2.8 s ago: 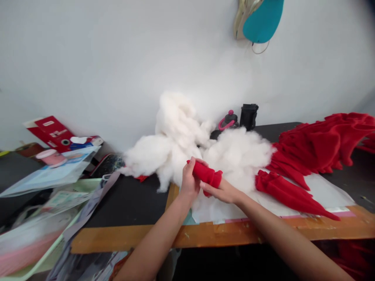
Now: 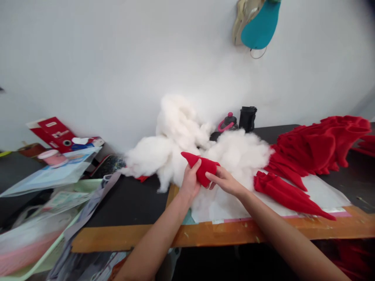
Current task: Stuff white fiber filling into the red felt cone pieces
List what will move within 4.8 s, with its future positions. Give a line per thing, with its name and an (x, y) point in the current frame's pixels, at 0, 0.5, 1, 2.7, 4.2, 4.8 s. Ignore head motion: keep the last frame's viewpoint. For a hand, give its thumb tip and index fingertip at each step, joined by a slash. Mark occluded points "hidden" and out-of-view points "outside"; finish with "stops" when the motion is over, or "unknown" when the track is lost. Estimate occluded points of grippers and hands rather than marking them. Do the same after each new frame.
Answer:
red felt cone: (203, 168) (190, 164) hidden (201, 170) (210, 167) (196, 158)
tuft of white fiber filling: hidden hidden (212, 172) (217, 160) (226, 167) (224, 173)
left hand: (197, 157)/(197, 157) (182, 156)/(184, 156) unknown
right hand: (206, 172)/(204, 176) (205, 203)/(196, 196) (222, 168)/(224, 164) (222, 163)/(222, 147) (224, 164)/(222, 156) (230, 155)/(235, 144)

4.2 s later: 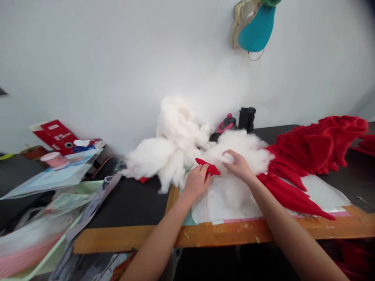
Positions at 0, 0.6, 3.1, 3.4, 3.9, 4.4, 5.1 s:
red felt cone: (209, 168) (196, 159) (206, 164) (199, 159) (202, 165) (202, 164) (202, 162)
tuft of white fiber filling: (226, 168) (224, 173) (233, 173) (222, 170) (215, 168) (220, 176) (215, 179)
left hand: (211, 175)/(213, 169) (193, 163)/(191, 159) (199, 162)/(201, 168) (194, 162)/(196, 160) (207, 172)/(201, 160) (194, 163)/(199, 165) (203, 170)/(203, 168)
right hand: (223, 164)/(221, 157) (229, 156)/(234, 145) (251, 146)/(244, 144) (226, 158)/(228, 148) (213, 169)/(213, 149) (225, 158)/(220, 148) (215, 179)/(209, 174)

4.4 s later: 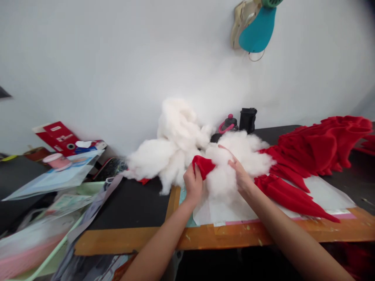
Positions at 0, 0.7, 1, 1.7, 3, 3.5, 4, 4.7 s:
red felt cone: (203, 165) (204, 163) (208, 163) (212, 163) (207, 163) (209, 163) (209, 164) (208, 167)
tuft of white fiber filling: (221, 177) (217, 181) (216, 182) (217, 188) (208, 183) (210, 183) (217, 180) (211, 186)
left hand: (195, 164)/(200, 166) (205, 171)/(204, 169) (209, 174)/(209, 171) (215, 176)/(216, 171) (203, 175)/(196, 177) (205, 172)/(195, 178) (213, 172)/(206, 182) (202, 174)/(197, 178)
right hand: (227, 160)/(221, 149) (217, 181)/(211, 176) (214, 179)/(210, 176) (219, 188)/(210, 185) (212, 172)/(213, 176) (213, 172)/(211, 168) (219, 173)/(217, 165) (215, 179)/(216, 170)

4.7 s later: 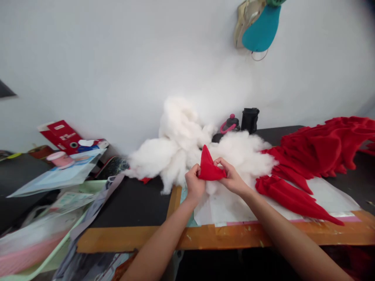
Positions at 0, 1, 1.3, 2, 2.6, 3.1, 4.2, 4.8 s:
red felt cone: (210, 167) (215, 168) (222, 173) (218, 165) (220, 166) (232, 171) (217, 161) (211, 161)
tuft of white fiber filling: (212, 186) hidden hidden hidden hidden hidden (219, 174) (215, 169)
left hand: (203, 174)/(199, 178) (213, 179)/(214, 176) (221, 189)/(216, 194) (215, 177)/(216, 179) (220, 180)/(222, 182) (231, 195)/(230, 196) (217, 177)/(209, 169) (213, 169)/(208, 171)
right hand: (216, 179)/(217, 170) (219, 171)/(220, 167) (224, 167)/(231, 173) (219, 168)/(224, 162) (220, 169)/(223, 159) (229, 164)/(236, 169) (220, 168)/(220, 158) (216, 168)/(220, 158)

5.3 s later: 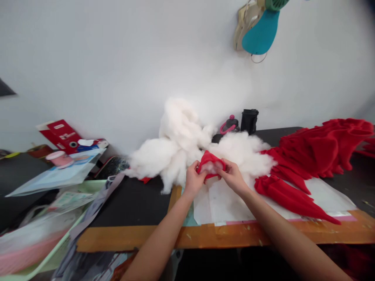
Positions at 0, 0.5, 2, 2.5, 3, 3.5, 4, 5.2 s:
red felt cone: (210, 163) (211, 164) (215, 164) (214, 168) (220, 170) (226, 169) (212, 162) (214, 181)
tuft of white fiber filling: (212, 168) hidden (217, 174) (215, 182) (214, 178) (214, 174) (214, 170) hidden
left hand: (207, 170)/(203, 169) (208, 173)/(205, 180) (212, 175)/(207, 168) (205, 180)/(203, 180) (219, 184)/(217, 188) (226, 191)/(223, 198) (206, 171)/(207, 169) (213, 168)/(210, 167)
right hand: (215, 168)/(222, 172) (216, 171)/(218, 155) (223, 172)/(219, 161) (226, 176)/(216, 163) (224, 172)/(225, 170) (228, 167)/(228, 166) (218, 169)/(217, 160) (216, 174)/(214, 174)

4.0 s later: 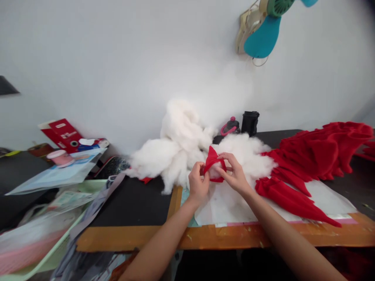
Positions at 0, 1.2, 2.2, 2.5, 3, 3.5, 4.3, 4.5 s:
red felt cone: (214, 163) (215, 182) (211, 177) (209, 176) (202, 170) (208, 174) (205, 175) (200, 173)
left hand: (207, 172)/(208, 169) (215, 168)/(211, 167) (214, 169)/(209, 170) (208, 166)/(208, 168) (196, 160)/(196, 161) (210, 169)/(206, 167) (197, 160)/(200, 161) (191, 158)/(195, 162)
right hand: (219, 169)/(219, 160) (218, 175)/(216, 175) (206, 195)/(200, 170) (204, 196)/(199, 174) (217, 167)/(209, 170) (209, 187)/(199, 168) (216, 172)/(203, 175) (202, 201)/(201, 193)

